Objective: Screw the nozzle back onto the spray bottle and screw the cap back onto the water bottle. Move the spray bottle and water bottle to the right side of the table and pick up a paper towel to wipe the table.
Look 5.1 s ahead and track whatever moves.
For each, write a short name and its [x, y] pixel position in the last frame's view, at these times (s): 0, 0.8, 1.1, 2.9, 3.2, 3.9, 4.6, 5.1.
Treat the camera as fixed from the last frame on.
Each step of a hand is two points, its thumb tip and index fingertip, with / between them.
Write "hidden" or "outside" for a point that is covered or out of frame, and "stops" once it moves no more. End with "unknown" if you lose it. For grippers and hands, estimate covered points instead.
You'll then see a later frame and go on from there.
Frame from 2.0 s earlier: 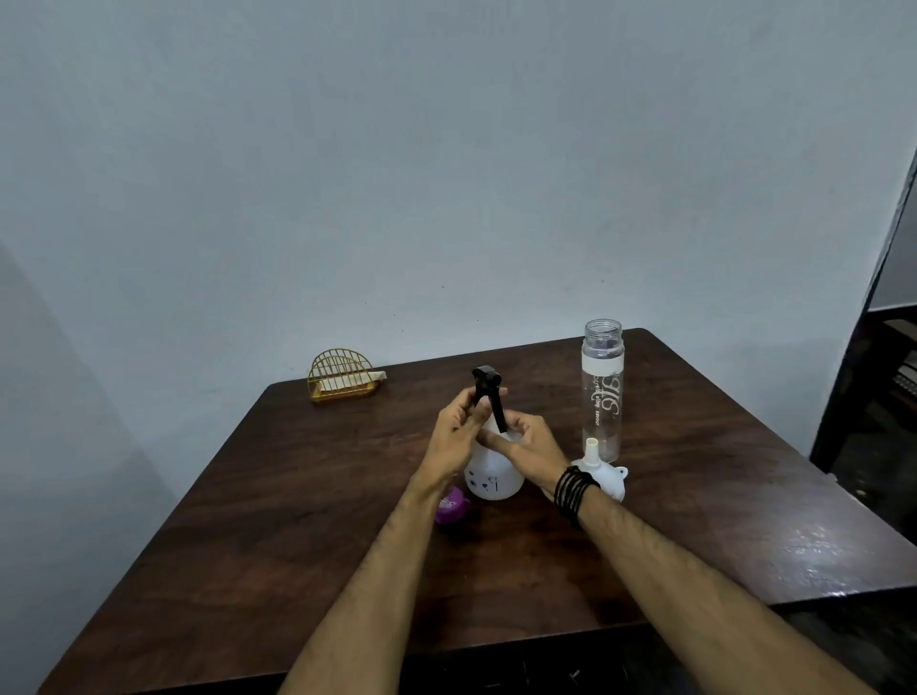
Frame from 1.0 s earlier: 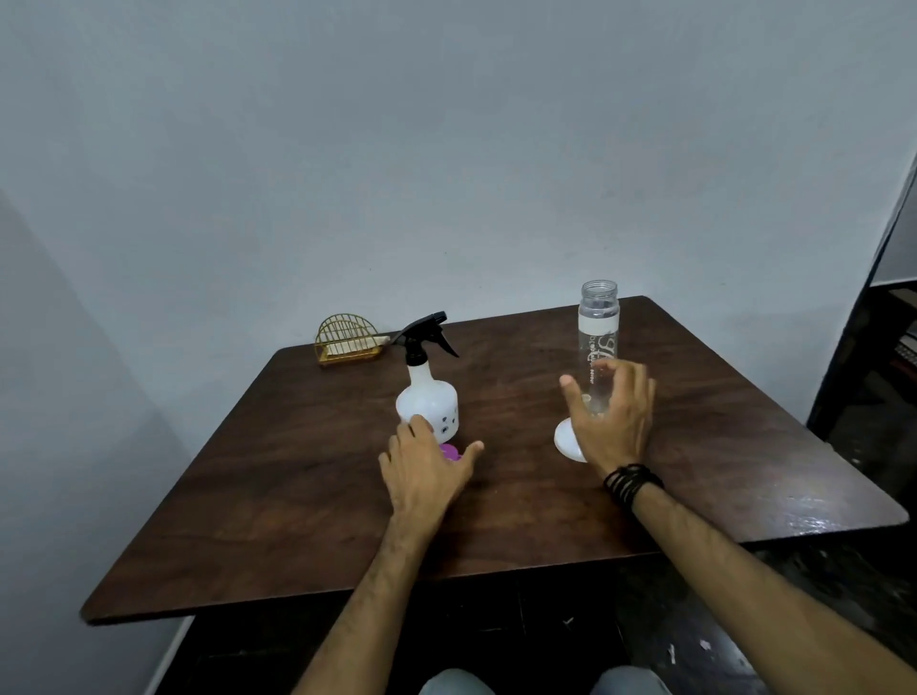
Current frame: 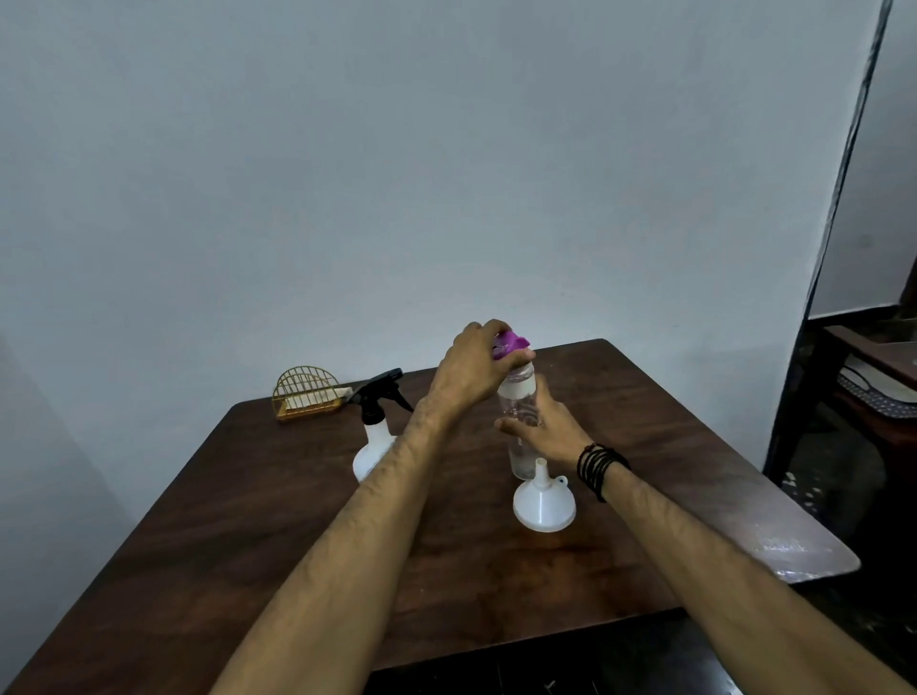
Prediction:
clear plastic water bottle: [520, 413] [522, 412] [524, 410] hidden [474, 396] [525, 341] [526, 332] [526, 332]
purple bottle cap: [510, 345] [518, 354] [521, 353] hidden [434, 367] [521, 297] [523, 285] [523, 285]
white plastic funnel: [545, 500] [545, 500] [545, 500] [512, 492] [540, 469] [580, 367] [580, 354] [580, 354]
left hand: [532, 350]/[509, 333] [503, 354]/[484, 336] [528, 352]/[501, 328] unknown
right hand: [495, 421]/[514, 381] [498, 426]/[516, 381] [496, 425]/[517, 377] [504, 498]/[509, 468] [530, 474]/[534, 451] [576, 373]/[588, 360] [581, 340]/[603, 340] [528, 393]/[539, 398]

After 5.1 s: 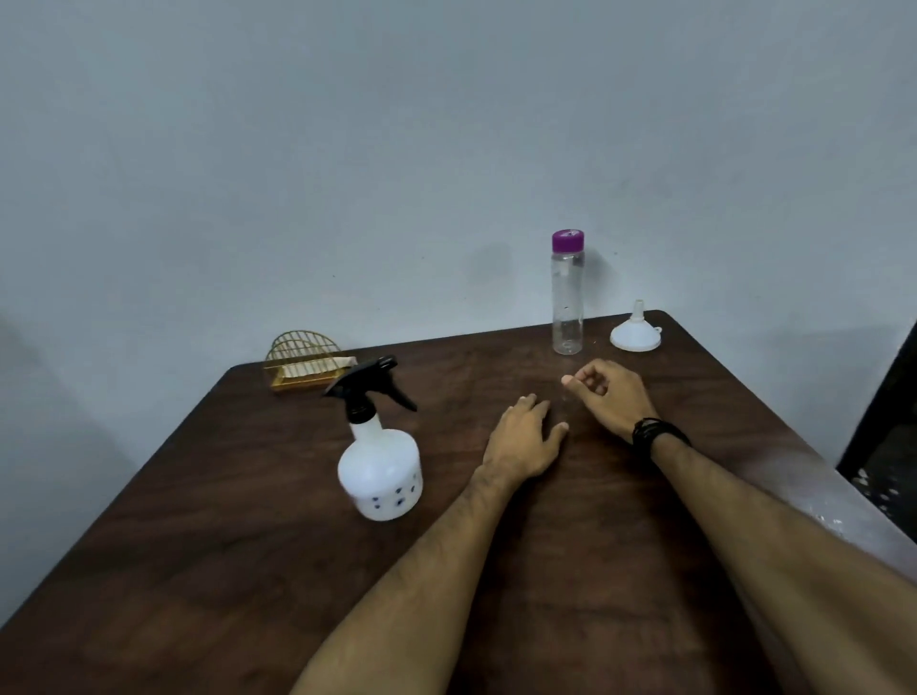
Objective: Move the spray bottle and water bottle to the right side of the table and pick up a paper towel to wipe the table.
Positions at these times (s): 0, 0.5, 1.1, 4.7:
white spray bottle with black nozzle: [377, 461] [377, 461] [415, 470] [507, 331]
left hand: [563, 422]/[541, 397] [457, 489]/[441, 483] [450, 514]/[390, 455] [497, 379]/[451, 348]
right hand: [564, 381]/[578, 388] [442, 437]/[462, 423] [379, 440]/[419, 373] [514, 338]/[529, 311]

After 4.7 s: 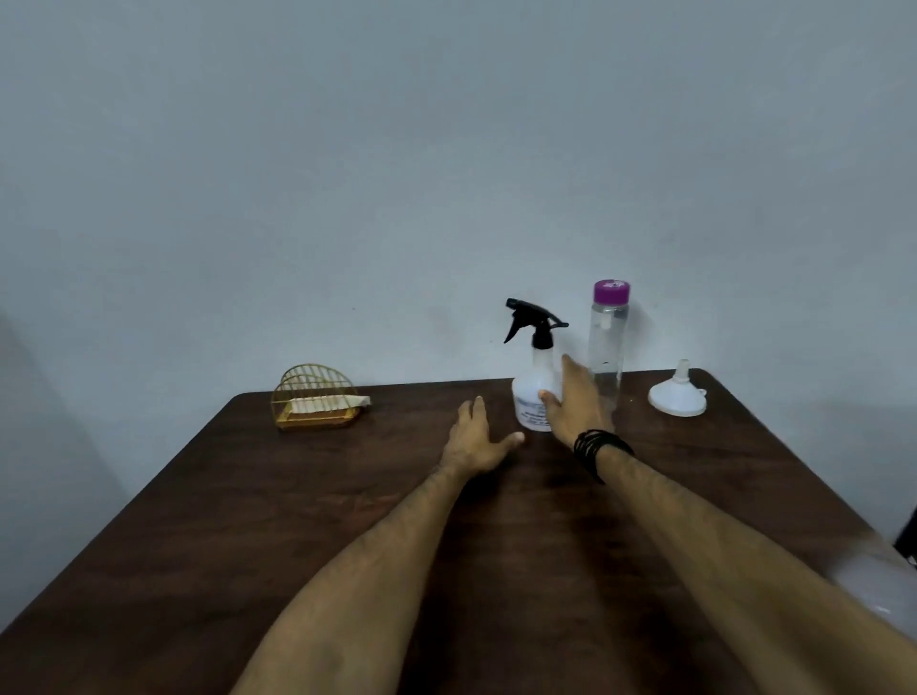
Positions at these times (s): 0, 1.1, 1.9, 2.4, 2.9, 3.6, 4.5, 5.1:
white paper towel: [327, 403] [324, 405] [400, 471] [433, 515] [401, 572] [400, 597] [322, 620] [344, 590]
left hand: [525, 438]/[475, 397] [360, 442]/[344, 432] [392, 462]/[396, 462] [353, 493]/[356, 512] [316, 562]/[314, 524] [316, 565]/[314, 525] [292, 563]/[302, 523] [293, 563]/[301, 522]
right hand: [545, 392]/[563, 363] [366, 399]/[360, 399] [393, 396]/[398, 422] [429, 481]/[436, 479] [426, 623]/[398, 575] [433, 561]/[412, 557] [304, 646]/[327, 626] [349, 575]/[344, 572]

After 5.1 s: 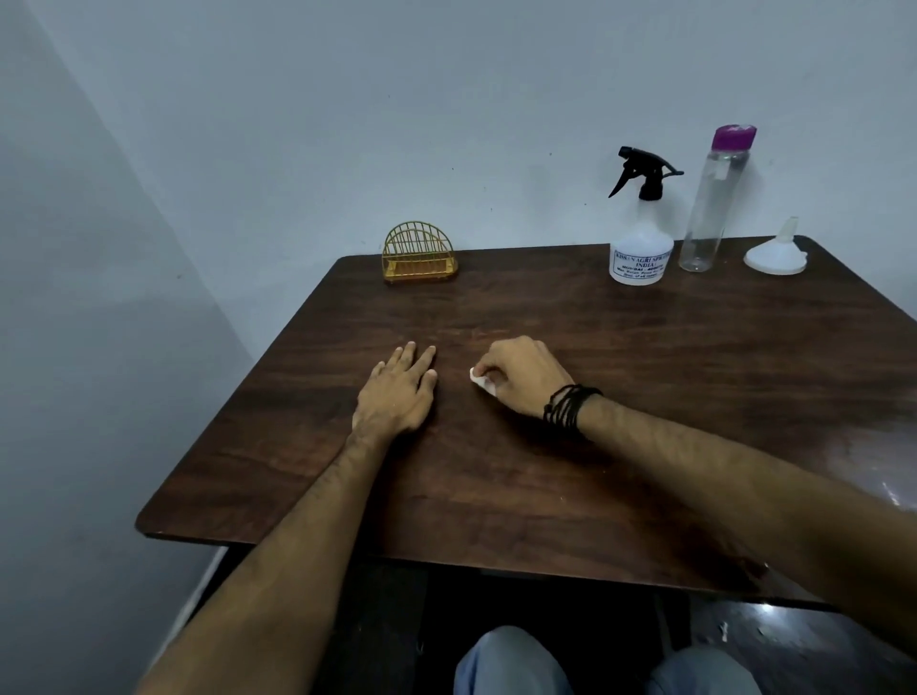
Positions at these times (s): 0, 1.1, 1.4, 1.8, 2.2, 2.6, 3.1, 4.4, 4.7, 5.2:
white paper towel: [483, 381] [517, 336] [502, 442] [536, 367] [624, 350] [536, 442] [487, 461] [523, 443] [739, 388] [703, 425]
left hand: [431, 369]/[430, 344] [425, 368]/[414, 342] [424, 369]/[414, 344] [425, 371]/[413, 346] [427, 370]/[415, 345] [429, 370]/[413, 346] [458, 362]/[423, 342] [455, 364]/[424, 345] [456, 366]/[424, 346] [510, 367]/[462, 346]
right hand: [485, 373]/[477, 374] [537, 338]/[517, 332] [526, 451]/[505, 451] [552, 376]/[536, 372] [645, 361]/[623, 351] [559, 452]/[541, 449] [507, 466]/[489, 468] [552, 456]/[526, 448] [763, 409]/[737, 395] [733, 447]/[701, 430]

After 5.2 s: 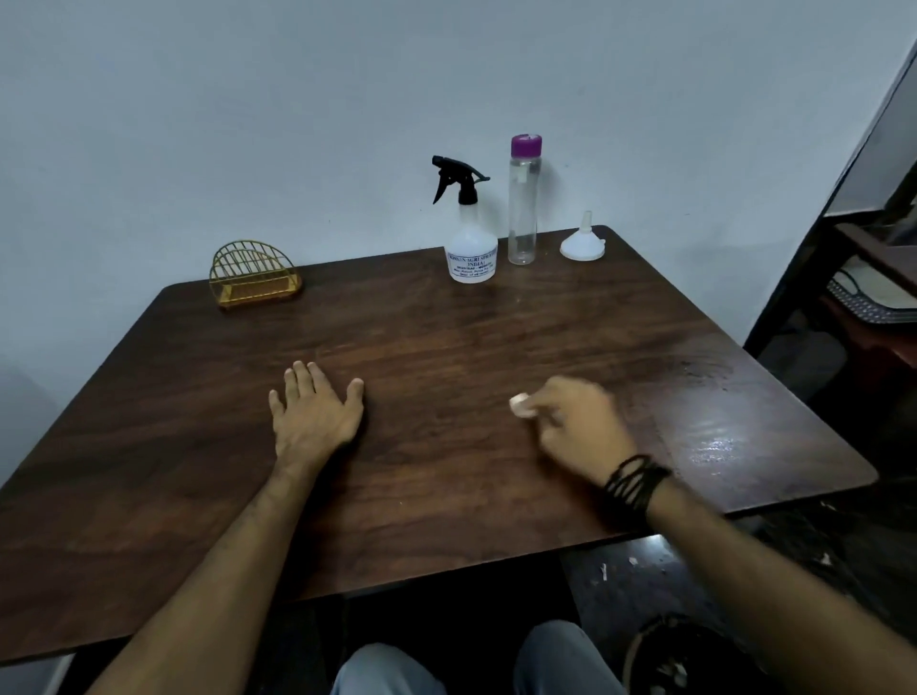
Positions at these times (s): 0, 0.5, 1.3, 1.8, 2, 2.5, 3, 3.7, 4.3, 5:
white paper towel: [521, 406] [494, 359] [396, 358] [394, 362] [356, 363] [323, 338] [285, 451] [405, 474] [734, 450] outside
left hand: [353, 381]/[305, 367] [355, 380]/[307, 367] [343, 383]/[309, 364] [304, 389]/[280, 367] [295, 386]/[269, 369] [266, 395]/[250, 371] [260, 396]/[247, 372] [337, 415]/[288, 399] [703, 482]/[693, 432] outside/[733, 646]
right hand: [546, 420]/[521, 410] [508, 378]/[499, 379] [409, 374]/[395, 371] [415, 357]/[399, 359] [369, 363]/[361, 362] [338, 344]/[330, 334] [312, 443]/[290, 445] [427, 464]/[406, 466] [759, 455]/[728, 421] outside

